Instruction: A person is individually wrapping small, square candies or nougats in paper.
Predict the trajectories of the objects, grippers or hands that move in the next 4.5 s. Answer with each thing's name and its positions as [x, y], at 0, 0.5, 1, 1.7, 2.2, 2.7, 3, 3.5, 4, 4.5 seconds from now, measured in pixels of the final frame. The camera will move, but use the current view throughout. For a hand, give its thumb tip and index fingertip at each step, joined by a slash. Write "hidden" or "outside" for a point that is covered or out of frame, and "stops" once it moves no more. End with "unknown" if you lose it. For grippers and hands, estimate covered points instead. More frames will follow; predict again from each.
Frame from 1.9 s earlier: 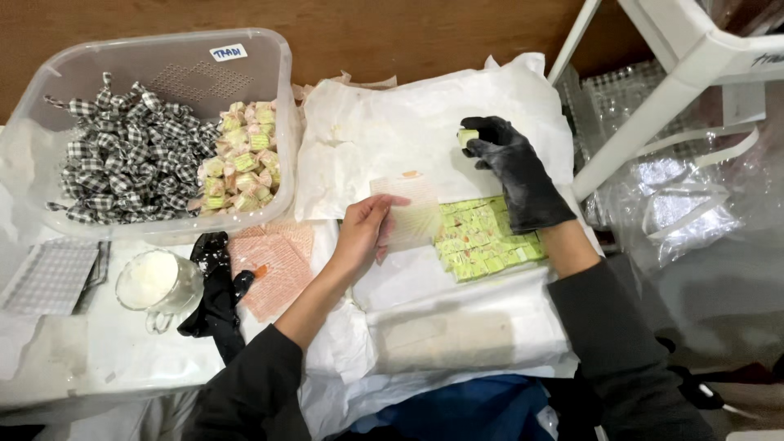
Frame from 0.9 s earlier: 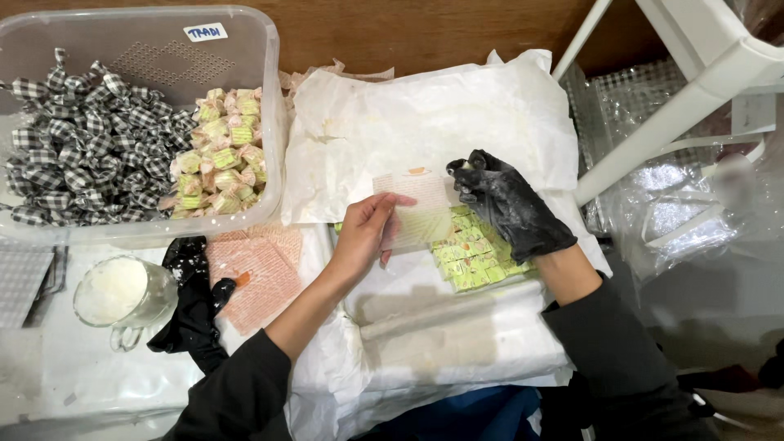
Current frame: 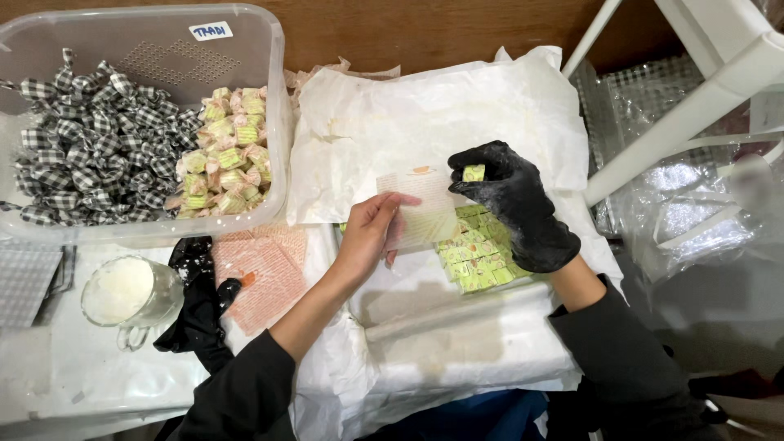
green nougat cube: [473, 174] [482, 172] [486, 183] [490, 184] [491, 188] [473, 175] [481, 194] [482, 180] [486, 186] [483, 196]
right hand: [443, 189]/[454, 157] [465, 174]/[457, 135] [444, 184]/[460, 130] [454, 181]/[479, 125] [463, 181]/[481, 133] [444, 183]/[455, 150] [446, 203]/[470, 186] [451, 182]/[457, 168] [457, 185]/[469, 175] [456, 186]/[465, 178]

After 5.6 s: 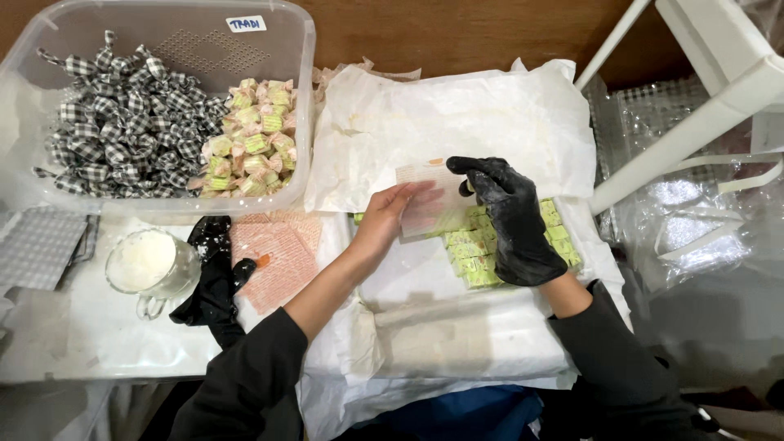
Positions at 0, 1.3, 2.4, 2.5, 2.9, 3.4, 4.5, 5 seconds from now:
translucent candy wrapper: [434, 197] [431, 208] [438, 211] [437, 211] [438, 215] [433, 219] [433, 223] [434, 213]
left hand: [411, 184]/[431, 180] [409, 198]/[420, 196] [418, 198]/[437, 187] [418, 198]/[438, 189] [416, 201]/[433, 192] [411, 191]/[424, 193] [432, 206]/[433, 196] [427, 201]/[423, 188]
right hand: [460, 168]/[456, 164] [427, 216]/[443, 158] [439, 195]/[443, 173] [437, 195]/[440, 175] [437, 198]/[442, 179] [432, 202]/[433, 185] [442, 204]/[444, 189] [427, 231]/[448, 164]

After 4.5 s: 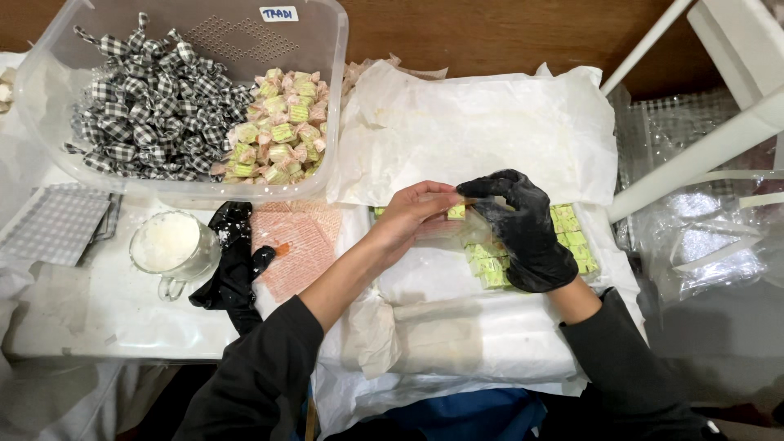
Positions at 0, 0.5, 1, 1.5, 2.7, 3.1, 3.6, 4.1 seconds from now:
green nougat cube: [456, 212] [452, 203] [462, 207] [459, 212] [454, 197] [453, 201] [438, 176] [437, 184]
translucent candy wrapper: [456, 218] [458, 208] [455, 216] [452, 218] [455, 197] [455, 201] [438, 171] [439, 179]
left hand: [457, 201]/[456, 192] [453, 195]/[448, 183] [459, 201]/[459, 195] [454, 198]/[449, 198] [447, 201]/[445, 189] [446, 203]/[447, 188] [436, 182]/[430, 168] [432, 186]/[427, 174]
right hand: [466, 200]/[470, 185] [450, 226]/[476, 160] [454, 215]/[465, 180] [453, 220]/[460, 190] [461, 204]/[465, 181] [457, 209]/[462, 182] [449, 214]/[461, 185] [447, 224]/[447, 213]

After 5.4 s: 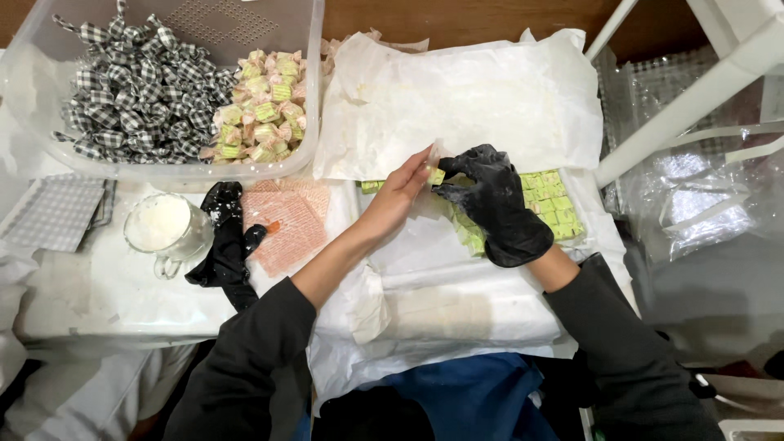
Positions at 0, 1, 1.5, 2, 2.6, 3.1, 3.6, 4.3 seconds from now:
green nougat cube: [436, 176] [447, 176] [450, 177] [455, 185] [453, 190] [455, 186] [449, 175] [451, 173]
translucent candy wrapper: [437, 179] [452, 181] [454, 178] [460, 184] [455, 191] [457, 189] [457, 175] [451, 167]
left hand: [423, 169]/[434, 146] [436, 181]/[435, 157] [437, 183]/[442, 168] [441, 178]/[450, 172] [440, 185]/[443, 174] [445, 185]/[447, 179] [440, 177]/[443, 171] [445, 182]/[445, 169]
right hand: [438, 185]/[446, 165] [467, 154]/[465, 145] [450, 189]/[448, 158] [455, 193]/[456, 163] [454, 195]/[455, 168] [457, 194]/[460, 164] [500, 147]/[489, 120] [467, 163]/[460, 160]

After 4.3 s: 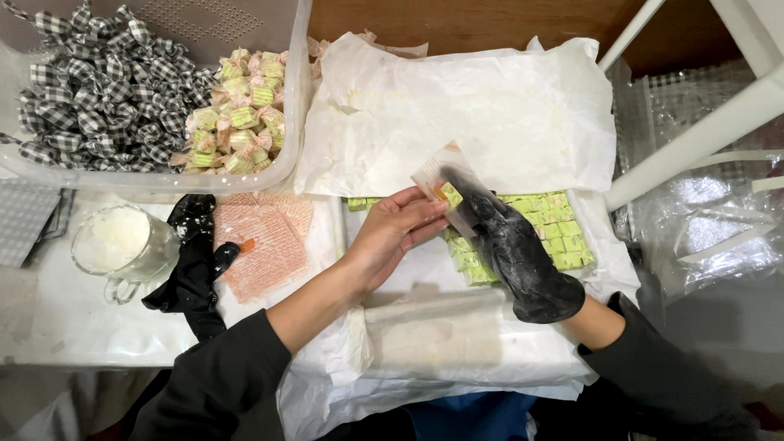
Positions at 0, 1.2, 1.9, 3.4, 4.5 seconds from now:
green nougat cube: [450, 196] hidden [459, 212] [458, 208] [466, 219]
translucent candy wrapper: [450, 189] [446, 208] [462, 214] [459, 211] [462, 217]
left hand: [443, 206]/[443, 191] [440, 205]/[437, 195] [448, 214]/[440, 202] [449, 213]/[440, 207] [451, 224]/[459, 221]
right hand: [468, 185]/[460, 182] [456, 229]/[436, 180] [463, 195]/[457, 190] [469, 207]/[472, 169] [471, 220]/[486, 181]

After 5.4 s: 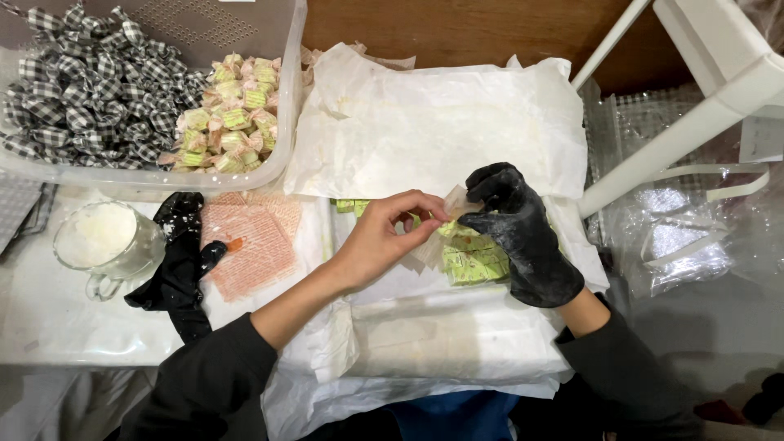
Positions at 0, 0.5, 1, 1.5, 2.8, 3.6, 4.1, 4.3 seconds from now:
green nougat cube: [452, 225] [446, 229] [447, 227] [456, 212] [432, 203] [429, 204] [433, 207] [436, 208]
translucent candy wrapper: [447, 223] [440, 229] [440, 229] [450, 213] [435, 207] stops
left hand: [437, 224]/[444, 220] [432, 231]/[441, 228] [436, 232]/[440, 225] [446, 230]/[436, 204] [431, 205]/[424, 203] [427, 201]/[414, 206] [432, 209]/[418, 215] [435, 213]/[423, 216]
right hand: [458, 218]/[476, 193] [443, 219]/[454, 214] [440, 212]/[450, 210] [461, 193]/[470, 187] [462, 203]/[464, 201] [471, 189]/[452, 195] [438, 215]/[441, 198] [452, 211]/[456, 201]

